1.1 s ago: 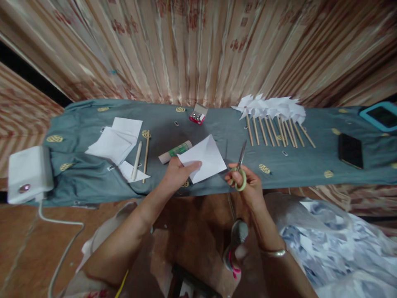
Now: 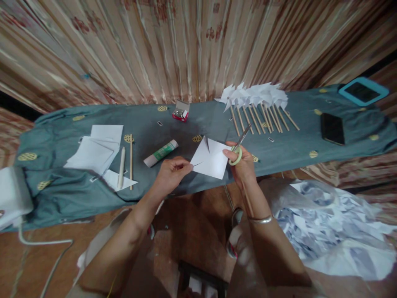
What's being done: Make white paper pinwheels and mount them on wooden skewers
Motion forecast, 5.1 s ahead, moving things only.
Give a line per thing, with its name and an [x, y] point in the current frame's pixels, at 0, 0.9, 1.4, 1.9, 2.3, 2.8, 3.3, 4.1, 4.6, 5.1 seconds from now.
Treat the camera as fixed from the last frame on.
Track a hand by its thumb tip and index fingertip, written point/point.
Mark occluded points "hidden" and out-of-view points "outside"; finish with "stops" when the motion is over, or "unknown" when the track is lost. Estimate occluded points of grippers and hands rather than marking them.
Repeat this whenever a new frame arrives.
white paper square with diagonal slits: [211, 158] [187, 145] [179, 142] [181, 142] [182, 142] [181, 142] [181, 142] [184, 145] stops
scissors with light green handles: [238, 147] [218, 154] [201, 175] stops
left hand: [194, 166]/[191, 174] [181, 145]/[185, 143] [172, 143]/[178, 142] [173, 143]/[180, 142] [174, 143]/[181, 141] [174, 144]/[179, 140] [173, 144]/[178, 141] [177, 147]/[183, 145] stops
right hand: [223, 151]/[228, 145] [219, 153]/[207, 155] [200, 184]/[194, 182] [199, 185]/[195, 182] [198, 185]/[195, 183] [197, 188]/[196, 183] [196, 188]/[195, 182] stops

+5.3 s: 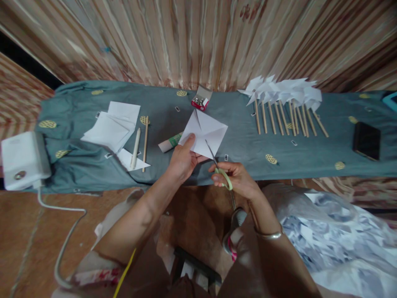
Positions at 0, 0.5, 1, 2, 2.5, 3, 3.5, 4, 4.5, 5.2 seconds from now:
white paper square with diagonal slits: [203, 134] [196, 131] [221, 164] [220, 141] [200, 129] [201, 130] [205, 133] stops
scissors with light green handles: [217, 167] [236, 164] [249, 153] [247, 146] [234, 159] [224, 173] stops
left hand: [194, 135]/[200, 133] [191, 130]/[192, 126] [220, 156]/[216, 160] [215, 139]/[217, 140] [196, 129]/[199, 127] [195, 131]/[200, 127] [198, 134]/[203, 132] stops
right hand: [210, 178]/[210, 174] [235, 171]/[226, 169] [235, 165]/[237, 156] [230, 149]/[235, 147] [228, 164]/[223, 163] [219, 183]/[216, 184] stops

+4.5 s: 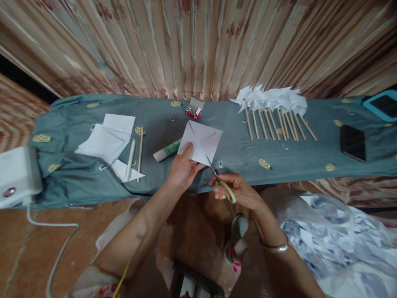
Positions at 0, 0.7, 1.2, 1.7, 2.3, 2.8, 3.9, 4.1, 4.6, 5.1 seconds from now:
white paper square with diagonal slits: [200, 142] [200, 142] [203, 145] [205, 146] [205, 148] [204, 148] [195, 143] [196, 145] [213, 153] [201, 148]
scissors with light green handles: [217, 178] [218, 178] [218, 179] [218, 178] [219, 178] [218, 178] [225, 184] [240, 173] [249, 150] [248, 145]
left hand: [193, 144]/[198, 141] [192, 144]/[197, 141] [195, 146]/[200, 144] [197, 148]/[202, 146] [198, 148]/[202, 146] [197, 149]/[203, 147] [189, 144]/[191, 139] [188, 146]/[192, 142] [209, 152]/[211, 150] [206, 155]/[204, 147]
right hand: [212, 189]/[212, 190] [212, 190]/[212, 190] [212, 190]/[213, 189] [211, 189]/[212, 188] [211, 189]/[213, 188] [211, 189]/[213, 188] [216, 198]/[218, 189] [228, 182]/[233, 174] [244, 157]/[253, 151] [246, 152]/[253, 147]

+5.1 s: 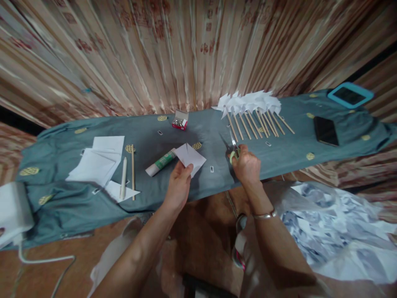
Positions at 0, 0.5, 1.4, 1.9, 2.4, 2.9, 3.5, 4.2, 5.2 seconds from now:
white paper square with diagonal slits: [189, 159] [198, 164] stops
scissors with light green handles: [234, 148] [236, 153] [228, 154] stops
green and white glue stick: [162, 162] [162, 162] [162, 162] [163, 160] [168, 160] [198, 182] [213, 166] [211, 154] [204, 151]
white glue stick cap: [151, 171] [151, 171] [151, 171] [148, 171] [158, 171] [182, 198] [171, 186] [160, 174] [160, 174]
left hand: [195, 164]/[193, 156] [186, 172]/[177, 161] [202, 186]/[206, 175] [179, 177]/[180, 165] [166, 171]/[167, 166] [186, 194]/[193, 189] [168, 171]/[170, 160] [202, 191]/[204, 174] [203, 192]/[204, 174]
right hand: [234, 155]/[240, 148] [232, 160]/[239, 153] [210, 165]/[204, 159] [206, 168]/[203, 159] [208, 172]/[205, 161] [199, 181]/[193, 179] [210, 166]/[207, 163] [201, 160]/[205, 156] [196, 161]/[201, 158]

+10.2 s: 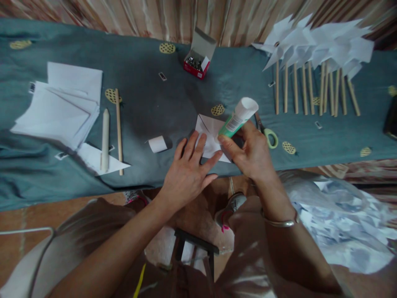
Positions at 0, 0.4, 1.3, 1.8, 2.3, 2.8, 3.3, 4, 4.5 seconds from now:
green and white glue stick: [236, 120] [231, 116] [268, 117] [222, 134] [219, 133] [218, 134] [218, 142] [163, 123] [163, 123]
white glue stick cap: [158, 144] [158, 144] [154, 141] [187, 143] [190, 142] [191, 144] [193, 154] [146, 134] [146, 134]
right hand: [220, 138]/[226, 132] [216, 134]/[224, 132] [267, 116]/[252, 121] [239, 135]/[230, 134] [231, 133]/[224, 133] [226, 136]/[221, 136] [222, 150]/[217, 147] [238, 163]/[223, 148] [237, 163]/[226, 148]

